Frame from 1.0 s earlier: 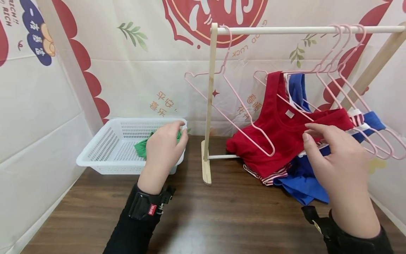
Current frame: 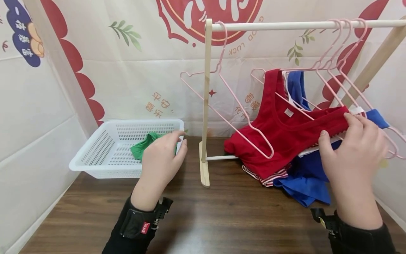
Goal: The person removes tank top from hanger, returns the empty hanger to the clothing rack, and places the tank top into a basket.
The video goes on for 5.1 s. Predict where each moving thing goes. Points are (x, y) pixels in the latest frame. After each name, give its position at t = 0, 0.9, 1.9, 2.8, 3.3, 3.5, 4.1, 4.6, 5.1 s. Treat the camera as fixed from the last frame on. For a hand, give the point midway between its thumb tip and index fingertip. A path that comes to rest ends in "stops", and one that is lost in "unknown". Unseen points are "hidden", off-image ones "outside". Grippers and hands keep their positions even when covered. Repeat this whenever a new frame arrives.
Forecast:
red tank top: (278, 133) (275, 132) (268, 128) (272, 141) (273, 147) (273, 151) (270, 158) (267, 166) (258, 164)
pink wire hanger: (312, 95) (309, 96) (305, 88) (300, 103) (293, 116) (289, 121) (282, 131) (263, 140) (252, 147)
left hand: (191, 136) (185, 136) (184, 135) (182, 135) (183, 135) (183, 135) (188, 135) (209, 145) (216, 157)
right hand: (346, 123) (351, 132) (351, 129) (354, 131) (352, 136) (352, 138) (345, 148) (324, 149) (311, 154)

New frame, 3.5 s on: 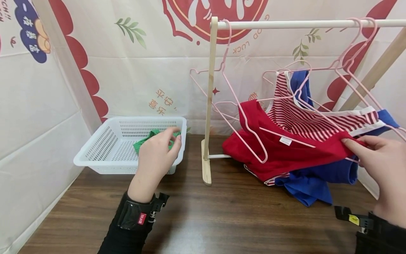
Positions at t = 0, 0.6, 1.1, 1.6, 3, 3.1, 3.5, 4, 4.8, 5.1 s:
red tank top: (276, 150) (273, 157) (270, 165) (261, 163) (233, 174) (232, 174) (228, 171) (226, 168) (228, 165) (230, 166)
pink wire hanger: (293, 121) (285, 131) (266, 140) (255, 147) (226, 161) (224, 161) (219, 156) (220, 153) (224, 156) (226, 156)
left hand: (186, 133) (192, 133) (212, 144) (219, 155) (194, 184) (191, 183) (185, 177) (185, 169) (187, 163) (186, 160)
right hand: (357, 139) (349, 149) (327, 150) (314, 154) (283, 167) (280, 167) (276, 164) (277, 164) (282, 164) (285, 163)

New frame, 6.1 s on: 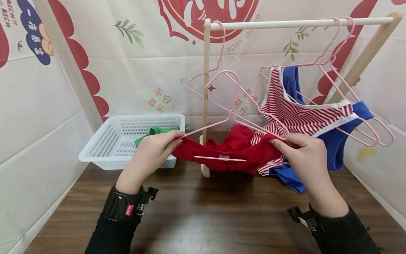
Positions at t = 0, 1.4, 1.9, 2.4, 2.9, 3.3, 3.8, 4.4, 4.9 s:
red tank top: (228, 152) (231, 148) (229, 146) (225, 148) (228, 157) (228, 159) (229, 160) (231, 161) (233, 161)
pink wire hanger: (227, 139) (231, 130) (234, 128) (234, 126) (231, 127) (225, 132) (226, 133) (217, 128) (207, 126)
left hand: (191, 139) (167, 123) (159, 117) (169, 118) (172, 116) (167, 124) (162, 134) (148, 129) (139, 127)
right hand: (282, 144) (286, 136) (280, 138) (272, 140) (271, 138) (271, 139) (272, 139) (273, 142) (277, 143)

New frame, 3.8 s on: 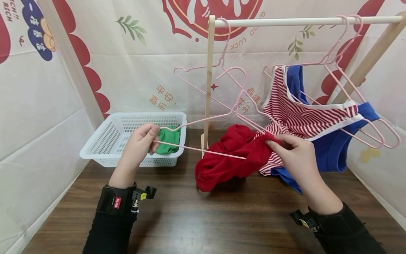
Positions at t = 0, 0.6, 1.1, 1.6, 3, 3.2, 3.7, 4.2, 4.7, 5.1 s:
red tank top: (232, 159) (233, 161) (235, 161) (237, 161) (233, 172) stops
pink wire hanger: (228, 133) (220, 128) (209, 125) (199, 120) (216, 142) (216, 141) (225, 141) (240, 132) (297, 101) (311, 99)
left hand: (164, 132) (150, 127) (140, 125) (131, 126) (144, 135) (145, 136) (151, 134) (156, 124) (175, 138) (180, 141)
right hand: (275, 139) (276, 142) (281, 143) (290, 139) (270, 163) (272, 164) (284, 163) (303, 155) (331, 143) (343, 142)

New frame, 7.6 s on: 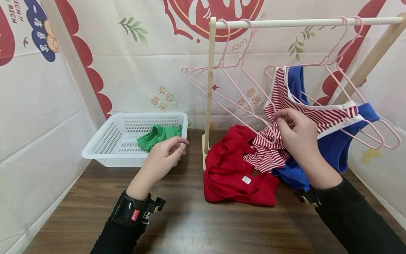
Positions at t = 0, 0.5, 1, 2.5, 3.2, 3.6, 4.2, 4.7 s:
pink wire hanger: (239, 89) (237, 88) (240, 88) (269, 88) (274, 90) stops
pink wire hanger: (223, 90) (223, 90) (225, 86) (252, 86) (256, 88) stops
left hand: (193, 146) (194, 146) (194, 147) (194, 148) (202, 151) (210, 159) (222, 180) (225, 188)
right hand: (284, 116) (276, 119) (283, 112) (312, 112) (305, 111) (287, 123) (261, 152) (251, 171)

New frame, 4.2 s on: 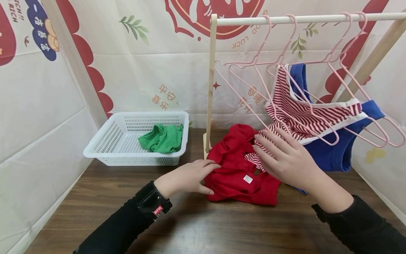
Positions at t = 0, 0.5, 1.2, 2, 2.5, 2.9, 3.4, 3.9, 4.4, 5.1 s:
red tank top: (235, 171) (235, 170) (237, 169) (233, 166) (227, 149) (222, 134) (211, 147) (214, 153) stops
left hand: (223, 180) (227, 187) (222, 179) (220, 154) (221, 135) (211, 116) (211, 124) (221, 152) (219, 168) (213, 158)
right hand: (263, 151) (252, 170) (256, 173) (266, 161) (266, 156) (266, 150) (264, 152) (258, 158) (252, 168) (252, 168)

